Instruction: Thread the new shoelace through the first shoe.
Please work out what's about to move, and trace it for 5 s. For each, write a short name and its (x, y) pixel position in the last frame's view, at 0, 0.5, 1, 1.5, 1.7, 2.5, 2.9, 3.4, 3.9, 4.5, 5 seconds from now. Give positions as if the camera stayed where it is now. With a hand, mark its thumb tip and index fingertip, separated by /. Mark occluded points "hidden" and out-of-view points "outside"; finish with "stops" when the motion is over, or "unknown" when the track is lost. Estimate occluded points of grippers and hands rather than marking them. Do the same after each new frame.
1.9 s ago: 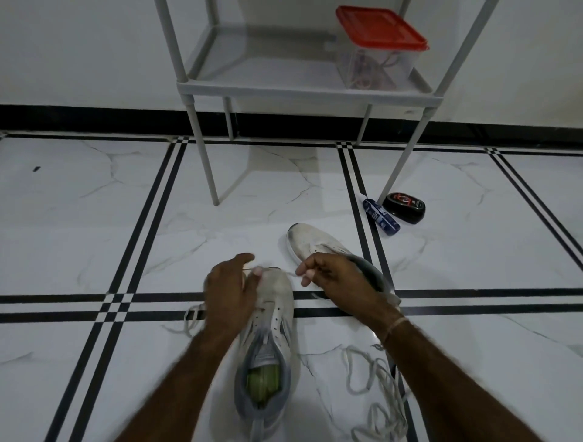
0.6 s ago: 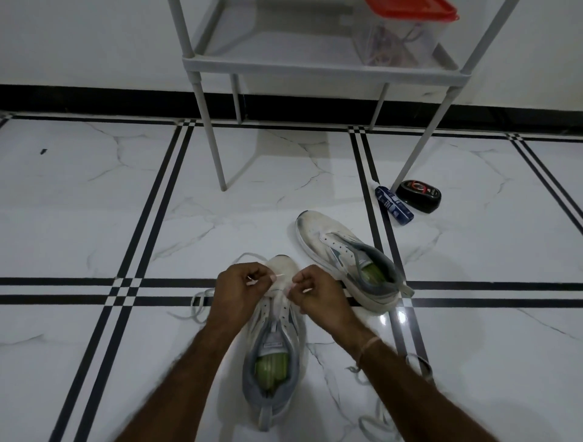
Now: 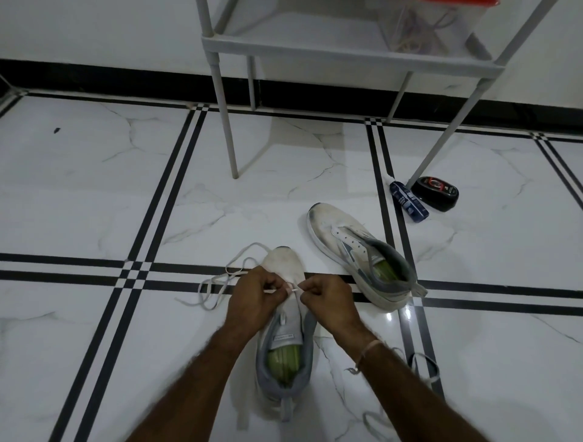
white flat shoelace: (224, 278) (222, 281) (224, 281) (227, 278) (220, 287) (268, 286) (275, 286) (277, 291) (280, 290) (279, 293) (239, 279)
left hand: (288, 291)/(285, 290) (287, 292)/(282, 291) (286, 296)/(281, 293) (292, 293)/(289, 279) (265, 297)/(265, 277) (281, 314)/(242, 268) (282, 310)/(272, 279) (281, 307)/(271, 277) (284, 306)/(272, 293) (273, 302)/(265, 299) (274, 282)/(264, 300)
right hand: (303, 297)/(300, 290) (300, 301)/(295, 292) (301, 293)/(302, 295) (298, 288)/(305, 287) (320, 270)/(319, 281) (360, 245)/(351, 243) (287, 296)/(304, 294) (299, 286)/(313, 290) (297, 287)/(307, 292) (323, 274)/(327, 269) (287, 287)/(302, 299)

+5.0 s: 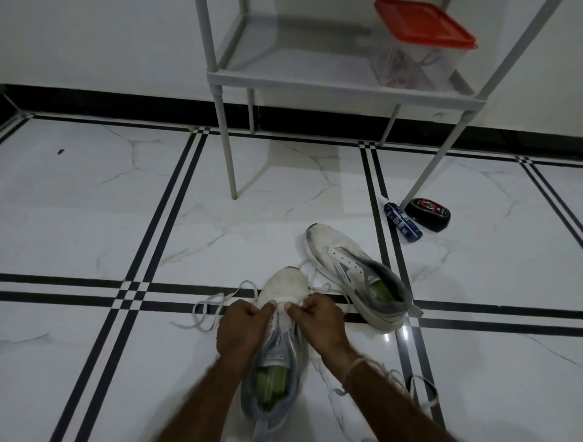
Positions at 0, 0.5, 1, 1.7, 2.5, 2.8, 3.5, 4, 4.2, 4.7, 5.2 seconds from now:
white sneaker with green insole: (276, 350) (277, 336) stops
white flat shoelace: (237, 296) (258, 302) (300, 283) (331, 181) outside outside (289, 68) (279, 143) (284, 182) (280, 230) (280, 258)
left hand: (272, 300)/(262, 318) (262, 303)/(258, 308) (266, 221)/(285, 226) outside/(333, 2) unknown
right hand: (285, 304)/(300, 317) (297, 297)/(305, 315) (315, 224)/(301, 229) outside unknown

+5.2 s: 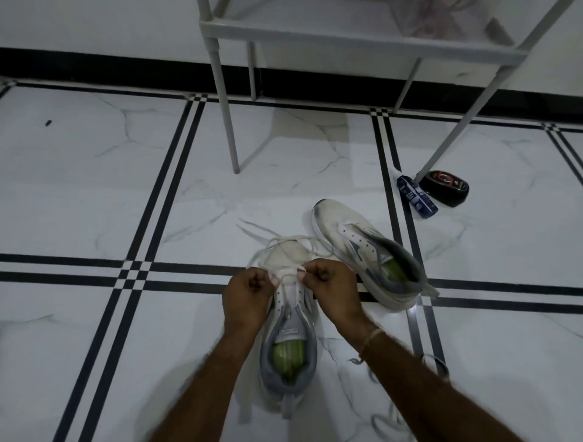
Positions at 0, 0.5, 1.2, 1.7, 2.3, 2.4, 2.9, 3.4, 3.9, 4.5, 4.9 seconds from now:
white flat shoelace: (287, 242) (286, 245) (288, 247) (285, 254) (320, 213) (325, 194) outside outside outside (282, 180) (268, 213)
left hand: (278, 282)/(272, 284) (265, 278)/(265, 287) (269, 278)/(265, 293) (267, 261)/(275, 269) (289, 88)/(311, 101) (296, 15)/(324, 36) unknown
right hand: (299, 274)/(301, 274) (303, 272)/(302, 284) (313, 271)/(314, 284) (301, 260)/(300, 277) (338, 96)/(315, 109) (358, 25)/(327, 43) unknown

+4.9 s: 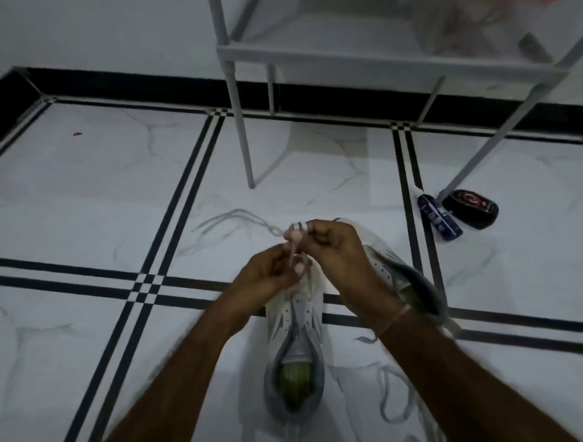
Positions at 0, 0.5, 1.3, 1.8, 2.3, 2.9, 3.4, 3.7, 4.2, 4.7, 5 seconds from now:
white flat shoelace: (290, 237) (297, 263) (301, 266) (303, 283) (305, 280) (298, 273) (300, 275) (298, 274) (297, 276) (296, 274) (267, 298)
left hand: (306, 258)/(311, 253) (276, 265)/(256, 256) (281, 261)/(280, 279) (276, 280)/(283, 287) (303, 297)/(298, 303) (307, 325)/(288, 313) (282, 315)/(290, 309) (282, 315)/(289, 308) (285, 311)/(288, 307) (278, 308)/(280, 312) (218, 278)/(216, 278)
right hand: (295, 229)/(290, 236) (320, 254)/(305, 259) (345, 261)/(341, 275) (339, 269)/(337, 284) (314, 291)/(315, 295) (309, 309)/(310, 311) (301, 318)/(303, 318) (301, 321)/(302, 319) (295, 318)/(296, 319) (294, 329)/(316, 316) (306, 323)/(314, 328)

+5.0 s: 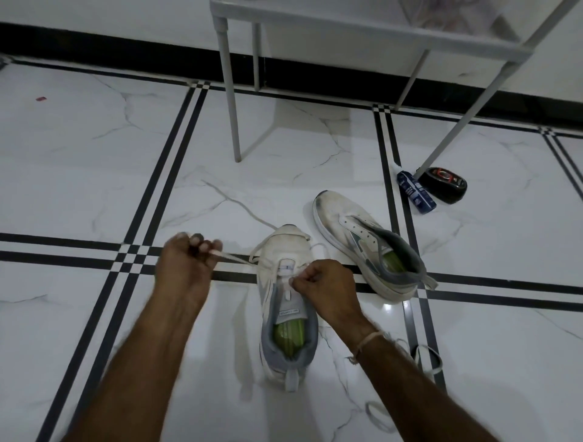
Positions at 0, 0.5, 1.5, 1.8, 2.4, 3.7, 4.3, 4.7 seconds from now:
white flat shoelace: (251, 258) (249, 268) (260, 270) (269, 250) (286, 235) (270, 250) (288, 263) (214, 261)
left hand: (196, 238)/(194, 237) (179, 232)/(181, 239) (245, 278)/(243, 287) (264, 265)/(261, 247) (289, 256)/(286, 240) (236, 237)/(230, 249) (285, 256)/(281, 249) (291, 259)/(291, 261)
right hand: (291, 282)/(298, 286) (296, 279)/(301, 285) (297, 278)/(302, 284) (296, 283)/(303, 285) (287, 226)/(283, 235) (308, 249)/(306, 248) (302, 257)/(304, 261) (305, 259)/(303, 261)

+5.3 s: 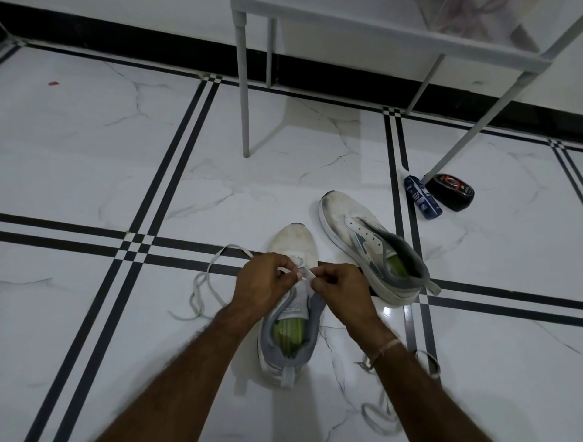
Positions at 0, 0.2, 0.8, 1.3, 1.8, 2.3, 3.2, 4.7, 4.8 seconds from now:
white sneaker with green insole: (291, 305) (288, 306) (288, 309) (285, 309) (284, 310) (285, 312) (277, 315) (281, 320) (284, 319)
white flat shoelace: (217, 258) (212, 261) (209, 274) (295, 276) (299, 270) (315, 271) (301, 271) (276, 285) (277, 284)
left hand: (303, 272)/(297, 276) (296, 269)/(294, 273) (300, 272)/(296, 275) (297, 281)/(291, 284) (298, 285)/(289, 273) (293, 290)/(261, 245) (289, 300)/(269, 264) (270, 292)/(271, 294) (273, 290)/(271, 297)
right hand: (312, 284)/(306, 276) (309, 285)/(302, 278) (302, 276)/(300, 283) (339, 249)/(341, 253) (332, 246)/(330, 257) (324, 251)/(327, 269) (330, 253)/(320, 241) (286, 293)/(281, 286) (286, 296)/(284, 285)

